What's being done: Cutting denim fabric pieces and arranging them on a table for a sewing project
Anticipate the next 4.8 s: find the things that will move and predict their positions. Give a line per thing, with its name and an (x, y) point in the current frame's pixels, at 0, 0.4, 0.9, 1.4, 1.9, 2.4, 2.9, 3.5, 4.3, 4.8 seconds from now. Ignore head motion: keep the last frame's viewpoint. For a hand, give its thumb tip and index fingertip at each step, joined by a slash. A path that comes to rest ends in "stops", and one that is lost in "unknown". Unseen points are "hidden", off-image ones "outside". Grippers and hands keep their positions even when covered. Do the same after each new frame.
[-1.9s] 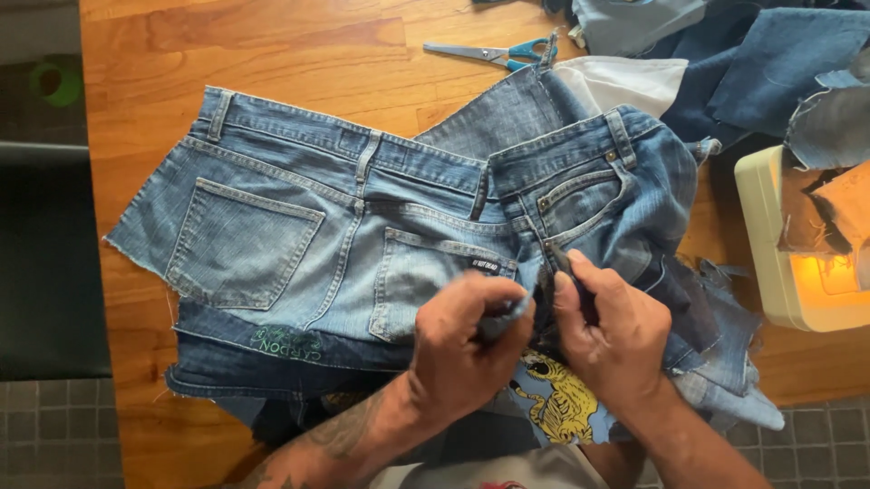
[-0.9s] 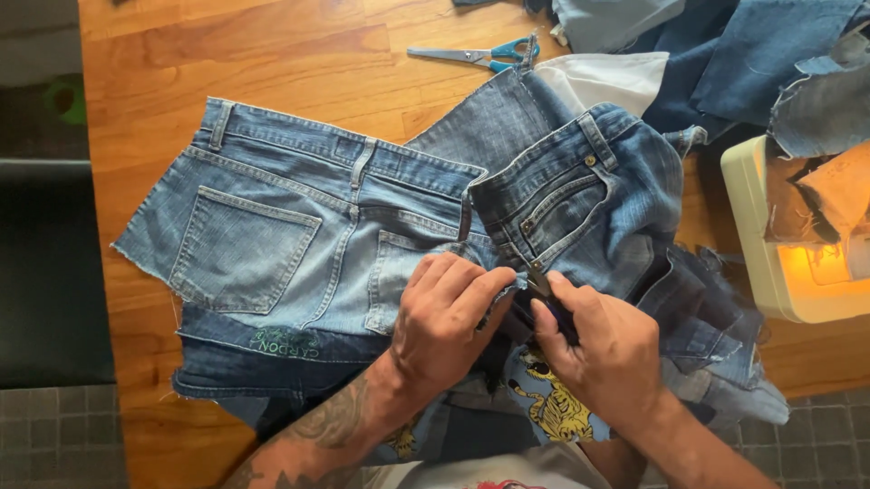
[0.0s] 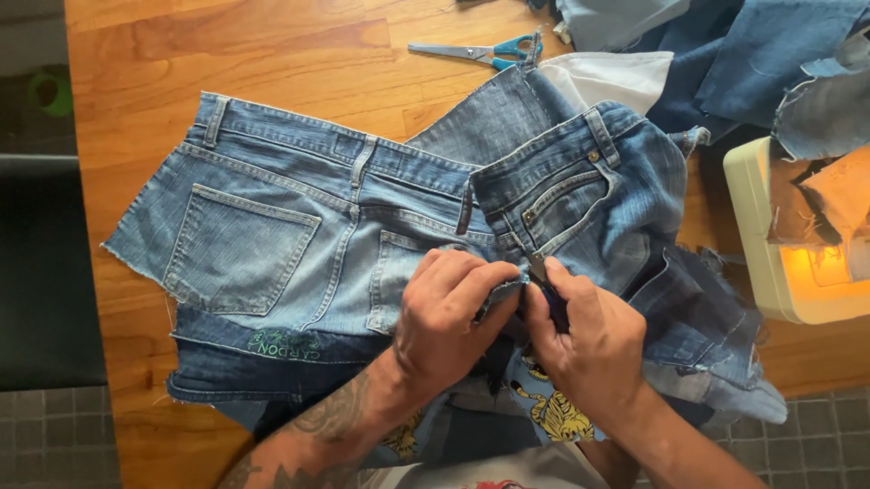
dark-handled utility knife: (551, 289) (548, 282) (551, 279) (553, 276) (565, 255) (544, 264) (552, 251) (532, 268) (521, 260) (519, 252)
left hand: (517, 279)/(510, 272) (517, 279)/(510, 272) (514, 277)/(508, 270) (514, 270)/(506, 265) (529, 285)/(518, 273) (521, 278)/(513, 269) (509, 230)/(491, 203) (493, 241)/(483, 238) (488, 241)/(484, 237) (494, 244)/(493, 237)
right hand: (530, 291)/(549, 267) (537, 281)/(551, 259) (536, 286)/(558, 258) (536, 272)/(556, 244) (554, 251)/(563, 227) (535, 268)/(549, 240) (533, 253)/(553, 227) (520, 268)/(539, 239) (506, 259)/(525, 232) (511, 254)/(522, 219)

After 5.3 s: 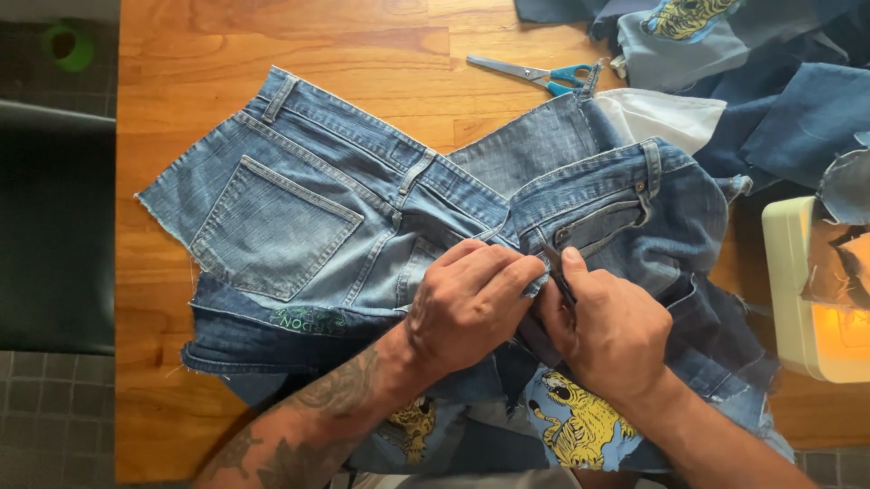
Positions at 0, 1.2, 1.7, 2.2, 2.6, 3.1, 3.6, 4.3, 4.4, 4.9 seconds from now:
patchwork denim jeans piece: (457, 264) (460, 267) (461, 269) (491, 293) (512, 308) (501, 305) (491, 302) (472, 307) stops
dark-handled utility knife: (559, 276) (571, 299) (577, 303) (611, 345) (613, 334) (587, 323) (591, 301) (595, 295) (596, 292) (591, 300)
left hand: (536, 272)/(544, 264) (543, 289)/(546, 286) (544, 295)/(551, 293) (580, 329)/(599, 214) (599, 327)/(540, 312) (575, 330)/(521, 303) (569, 298)/(552, 288) (568, 317)/(550, 298) (568, 321)/(556, 298) (559, 341)/(558, 315)
right hand: (554, 280)/(570, 246) (557, 301)/(579, 276) (563, 306)/(587, 278) (595, 344)/(621, 327) (590, 333)/(620, 319) (577, 330)/(595, 300) (581, 309)/(607, 290) (592, 303)/(605, 271) (592, 305)/(609, 268) (579, 325)/(603, 285)

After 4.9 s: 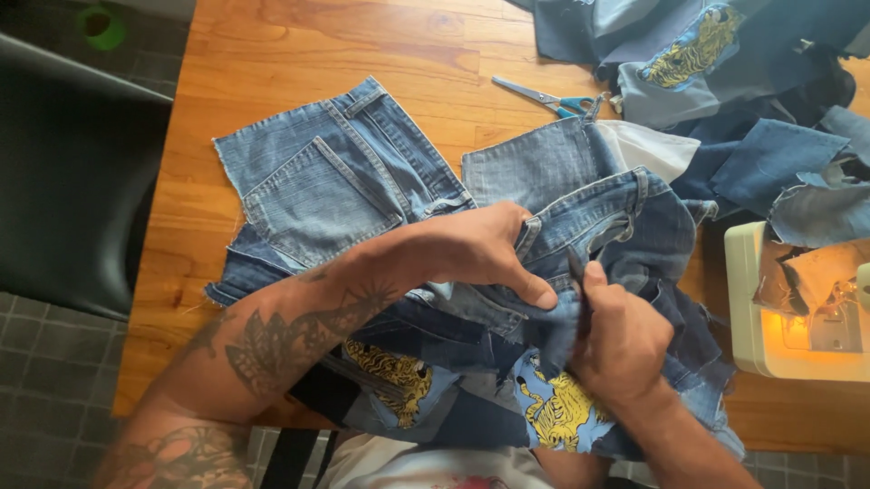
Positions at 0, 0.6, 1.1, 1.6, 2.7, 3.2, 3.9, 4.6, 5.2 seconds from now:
patchwork denim jeans piece: (476, 274) (472, 270) (467, 273) (467, 273) (492, 291) (498, 295) (521, 306) (520, 312) (488, 320)
dark-handled utility knife: (580, 283) (576, 311) (568, 298) (550, 291) (584, 313) (583, 312) (500, 365) (490, 369) (481, 373)
left hand: (554, 303)/(552, 288) (558, 283)/(527, 277) (544, 294)/(544, 280) (530, 306)/(538, 223) (562, 290)/(613, 267) (565, 295)/(614, 272) (562, 259)/(600, 235) (469, 339)/(521, 337) (504, 336)/(546, 298)
right hand: (569, 304)/(591, 270) (586, 312)/(555, 317) (577, 292)/(574, 338) (554, 281)/(545, 303) (592, 311)/(589, 350) (591, 314)/(581, 343) (485, 380)/(490, 340) (700, 392)/(720, 369) (597, 119)/(572, 101)

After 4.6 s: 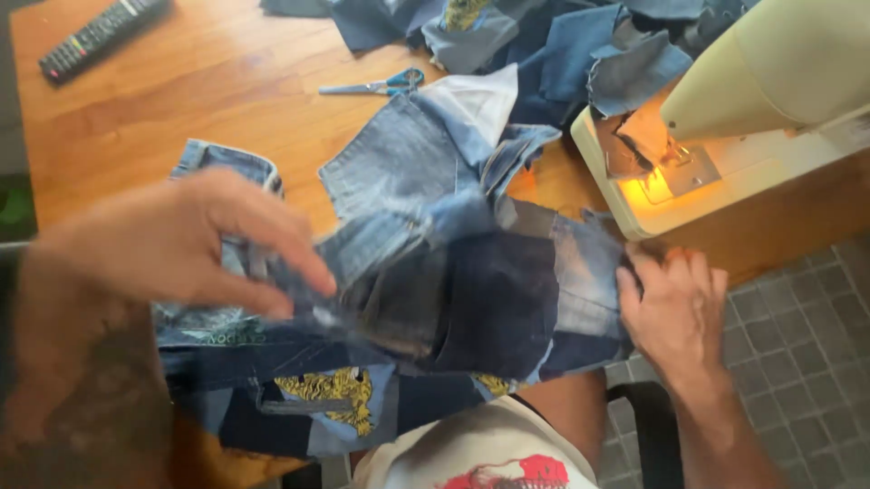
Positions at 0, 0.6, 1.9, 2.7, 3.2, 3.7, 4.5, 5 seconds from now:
patchwork denim jeans piece: (401, 278) (354, 298) (335, 307) (352, 316) stops
blue-handled scissors: (378, 87) (387, 84) (465, 30) (437, 349) (426, 343) (432, 315) (437, 300) (464, 329)
left hand: (294, 322)/(336, 299) (371, 305)/(398, 256) (355, 269)/(393, 229) (364, 288)/(408, 242) (376, 299)/(414, 241) (387, 304)/(421, 239) (387, 275)/(405, 237) (388, 258)/(395, 218)
right hand: (621, 276)/(630, 249) (425, 80)/(397, 75) (449, 112)/(433, 41) (460, 410)/(426, 359) (443, 405)/(411, 347) (442, 373)/(416, 301) (449, 360)/(427, 305) (487, 359)/(460, 327)

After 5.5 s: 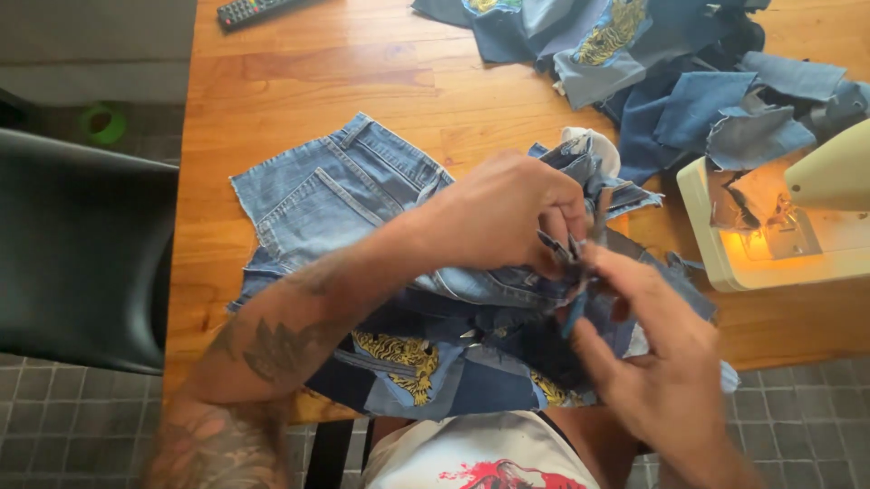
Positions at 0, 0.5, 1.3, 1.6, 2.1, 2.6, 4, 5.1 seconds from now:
patchwork denim jeans piece: (481, 283) (482, 284) (488, 277) (493, 280) (495, 280) (494, 283) (486, 265) (489, 268)
blue-handled scissors: (586, 272) (589, 268) (666, 272) (623, 261) (577, 287) (587, 291) (553, 361) (549, 322)
left hand: (550, 277)/(571, 250) (564, 267)/(577, 241) (541, 183)/(551, 176) (542, 181)/(552, 175) (534, 208)/(554, 180) (563, 229)/(564, 216) (521, 219)/(530, 214) (524, 231)/(540, 219)
right hand: (578, 317)/(588, 255) (575, 314)/(591, 260) (611, 300)/(637, 263) (547, 234)/(587, 206) (557, 228)/(562, 226) (554, 235)/(562, 229) (552, 432)/(526, 374) (556, 378)/(523, 331)

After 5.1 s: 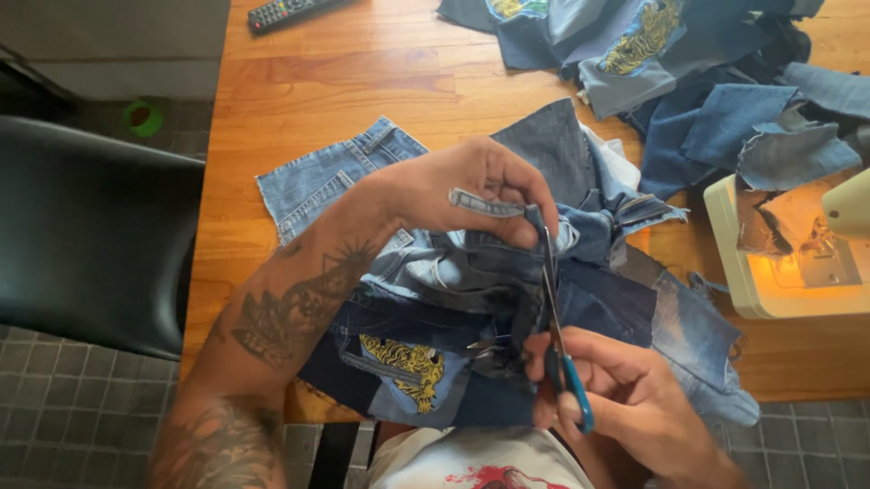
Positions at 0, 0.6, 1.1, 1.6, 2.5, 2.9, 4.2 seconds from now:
blue-handled scissors: (559, 340) (554, 304) (556, 304) (559, 308) (548, 281) (549, 285) (556, 281)
left hand: (535, 247)/(553, 235) (529, 273)/(559, 246) (542, 248)/(560, 229) (546, 259)/(559, 237) (538, 253)/(532, 251) (539, 267)/(524, 261) (531, 279)/(542, 269)
right hand: (562, 399)/(531, 346) (554, 370)/(520, 306) (551, 371)/(526, 312) (549, 375)/(526, 317) (547, 331)/(524, 295) (545, 335)/(523, 305) (559, 329)/(535, 314)

